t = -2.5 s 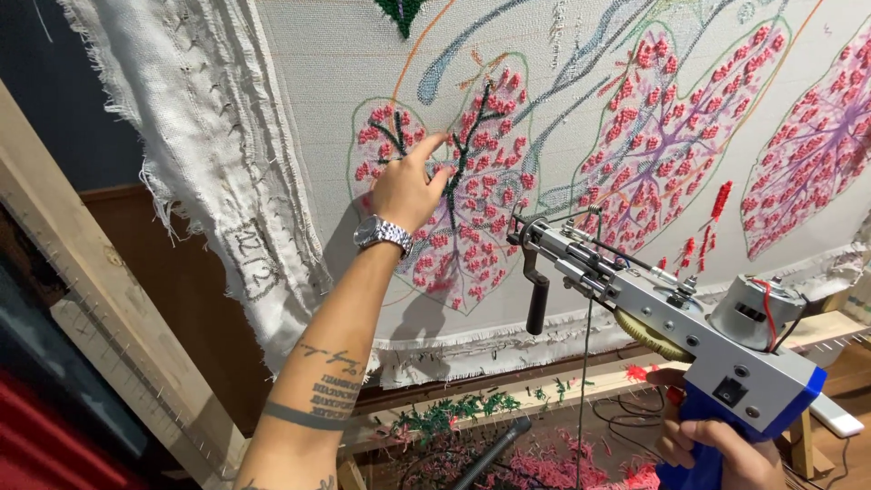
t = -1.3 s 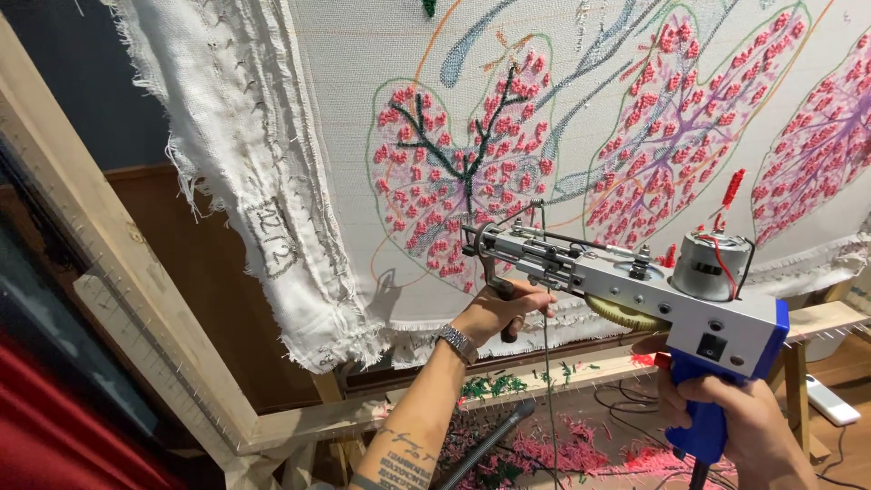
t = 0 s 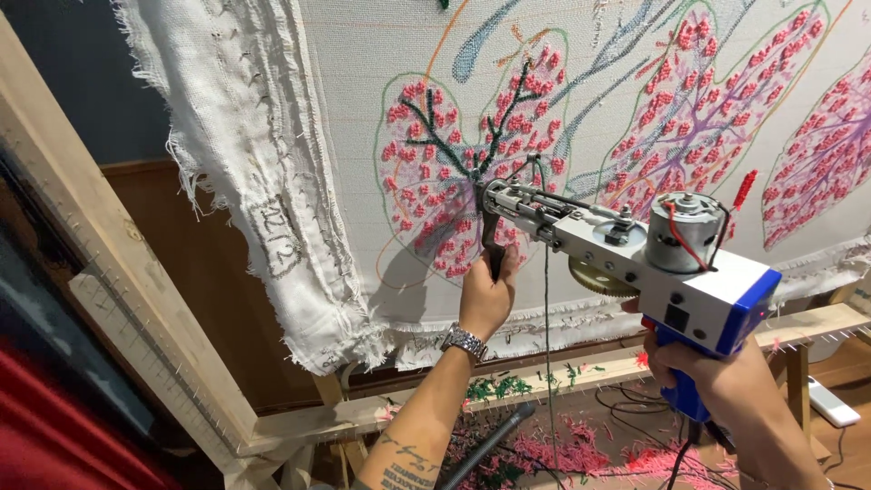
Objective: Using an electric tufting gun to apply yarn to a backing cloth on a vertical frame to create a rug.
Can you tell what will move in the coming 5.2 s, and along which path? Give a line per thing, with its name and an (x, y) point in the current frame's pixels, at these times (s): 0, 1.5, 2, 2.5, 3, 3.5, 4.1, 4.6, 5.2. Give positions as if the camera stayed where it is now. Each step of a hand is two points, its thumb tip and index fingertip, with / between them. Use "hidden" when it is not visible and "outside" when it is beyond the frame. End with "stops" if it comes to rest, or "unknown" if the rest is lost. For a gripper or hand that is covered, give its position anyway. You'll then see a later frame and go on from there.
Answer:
blue and silver tufting gun: (633, 269) (640, 268) (631, 270) (617, 256) (567, 250) (572, 251) (568, 244) (570, 243) (568, 237)
left hand: (515, 250)/(511, 262) (518, 262)/(523, 274) (523, 249)/(527, 264) (519, 238)/(521, 253) (476, 230)/(489, 233) (496, 228)/(491, 231) (487, 218)/(480, 230) (486, 220)/(473, 230) (457, 228)/(477, 222)
right hand: (657, 358)/(649, 318) (665, 327)/(672, 282) (668, 330)/(669, 277) (648, 317)/(651, 279) (605, 311)/(606, 273) (607, 314)/(605, 258) (605, 305)/(603, 247) (614, 303)/(611, 239) (630, 300)/(614, 227)

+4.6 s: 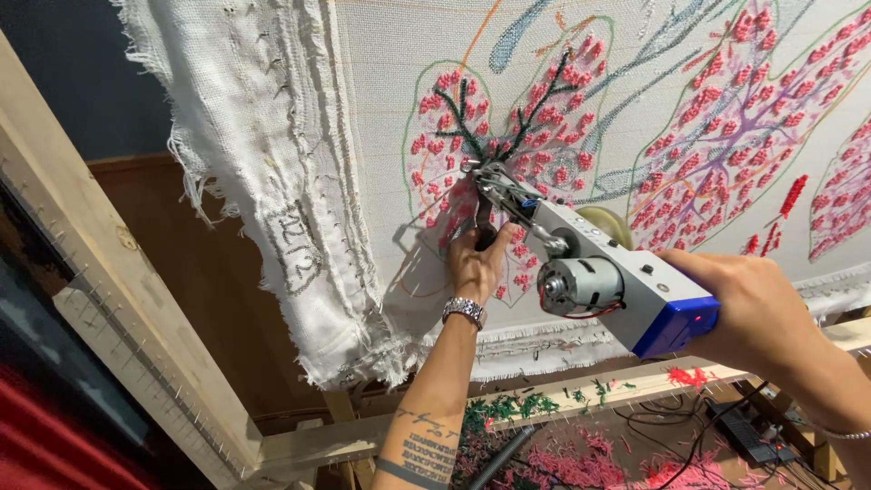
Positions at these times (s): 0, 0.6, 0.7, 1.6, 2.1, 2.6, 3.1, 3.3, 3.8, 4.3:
blue and silver tufting gun: (599, 261) (596, 256) (594, 254) (581, 264) (592, 280) (606, 279) (585, 272) (577, 273) (574, 273) (561, 278)
left hand: (502, 233)/(487, 243) (471, 241)/(492, 235) (488, 234)/(489, 240) (492, 236)/(470, 237) (493, 243)/(467, 246) (479, 242)/(489, 240) (497, 238)/(491, 256) (468, 242)/(488, 242) (489, 238)/(481, 246) (475, 243)/(472, 239)
right hand: (656, 335)/(653, 263) (673, 331)/(655, 249) (672, 327)/(652, 249) (653, 327)/(633, 249) (651, 345)/(632, 266) (666, 345)/(645, 271) (663, 346)/(639, 264) (648, 345)/(632, 266) (648, 344)/(624, 252) (648, 351)/(619, 258)

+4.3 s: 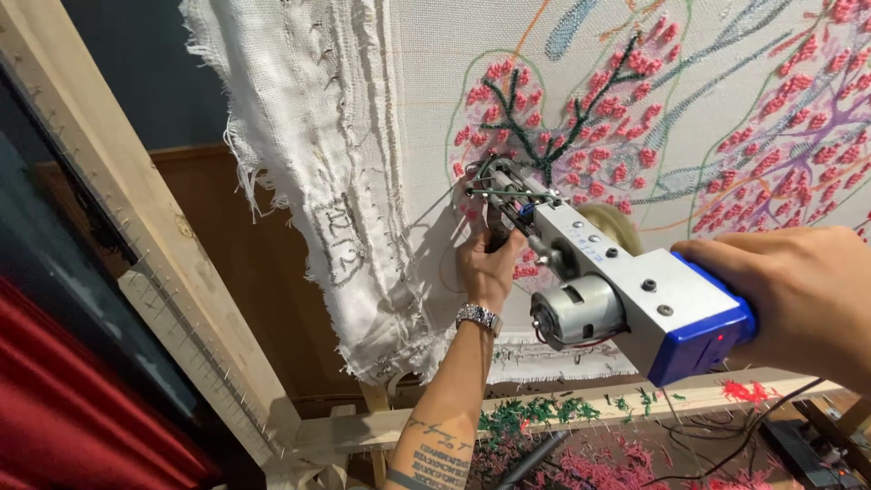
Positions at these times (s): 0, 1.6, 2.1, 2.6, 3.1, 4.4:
blue and silver tufting gun: (606, 269) (744, 289) (561, 301) (498, 325) (531, 350) (503, 365)
left hand: (515, 231)/(512, 227) (598, 291)/(616, 295) (474, 368)/(499, 373) (439, 405)/(444, 389) (448, 411)/(451, 400) (429, 437)/(432, 420)
right hand: (701, 348)/(672, 250) outside/(850, 359) (663, 300)/(612, 314) (535, 189)/(537, 175) (545, 163)/(551, 165) (522, 173)/(535, 168)

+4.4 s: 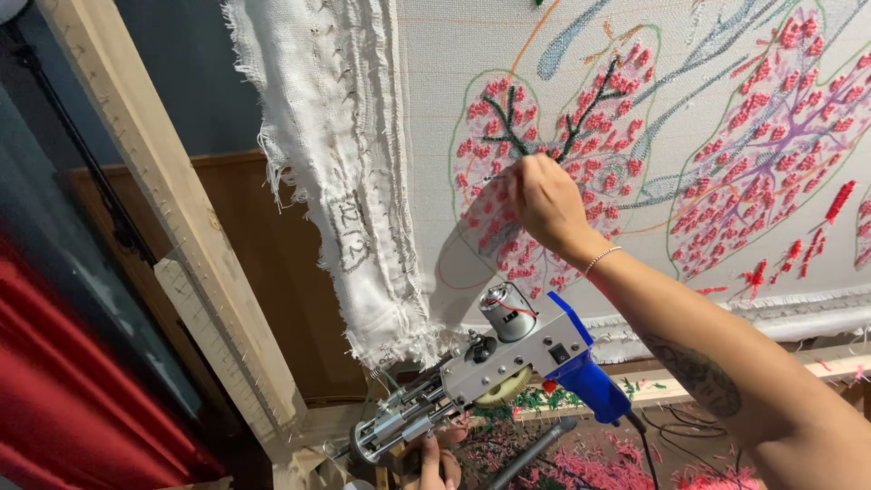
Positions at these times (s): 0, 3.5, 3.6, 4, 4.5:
blue and silver tufting gun: (497, 365) hidden hidden (607, 289) (416, 235)
dark green yarn strand: hidden hidden hidden (541, 402) (568, 381)
right hand: (509, 178)/(521, 174) (502, 183)/(510, 182) (528, 224)/(531, 217) (564, 469)/(522, 431) (775, 454)/(786, 467)

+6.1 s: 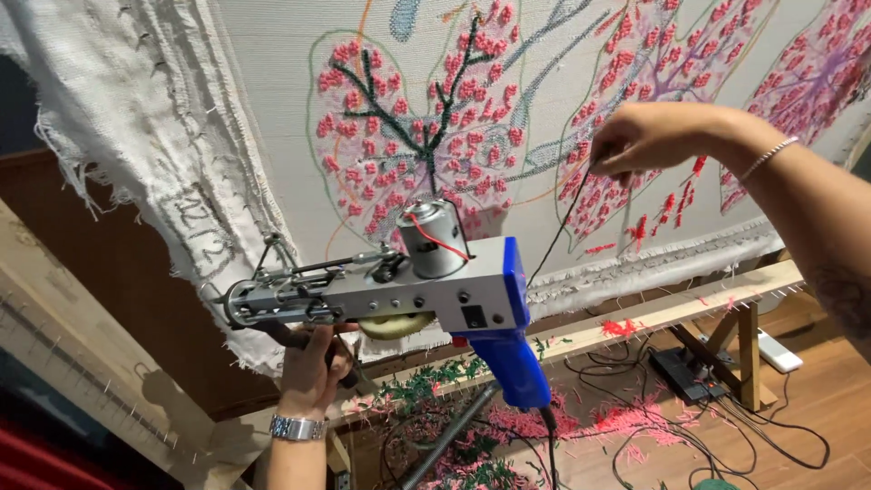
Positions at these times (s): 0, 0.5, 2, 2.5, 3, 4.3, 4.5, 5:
blue and silver tufting gun: (401, 294) (489, 285) (391, 290) (436, 308) (545, 318) (547, 262) (580, 288) (587, 269)
dark green yarn strand: (561, 229) (512, 387) hidden (617, 212) hidden (487, 313) stops
left hand: (321, 324)/(335, 330) (400, 303)/(405, 321) (308, 330)/(310, 340) (337, 335)/(338, 347) (419, 307)/(419, 325) (431, 295)/(442, 289) (458, 307)/(465, 300) (485, 310)/(490, 301)
right hand: (593, 167)/(603, 171) (526, 214)/(516, 217) unknown

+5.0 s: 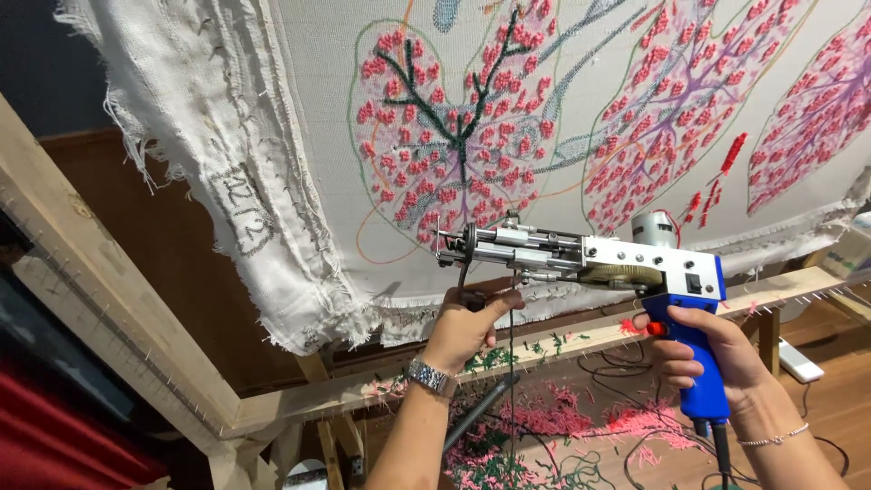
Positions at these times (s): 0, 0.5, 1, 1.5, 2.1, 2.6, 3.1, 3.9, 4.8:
blue and silver tufting gun: (619, 261) (660, 248) (616, 222) (636, 230) (629, 221) (586, 203) (581, 219) (587, 207) (599, 197)
left hand: (513, 299)/(518, 290) (523, 278)/(520, 274) (500, 220)/(508, 226) (505, 215)/(514, 222) (507, 215)/(511, 214) (471, 194)/(495, 193) (466, 211)/(491, 197) (492, 184)/(483, 205) (494, 199)/(484, 208)
right hand: (677, 310)/(646, 323) (686, 321)/(665, 304) (669, 298)/(664, 254) (676, 306)/(678, 270) (666, 296)/(667, 260) (624, 270)/(642, 259) (626, 273)/(636, 244) (646, 280)/(639, 197) (668, 250)/(644, 192)

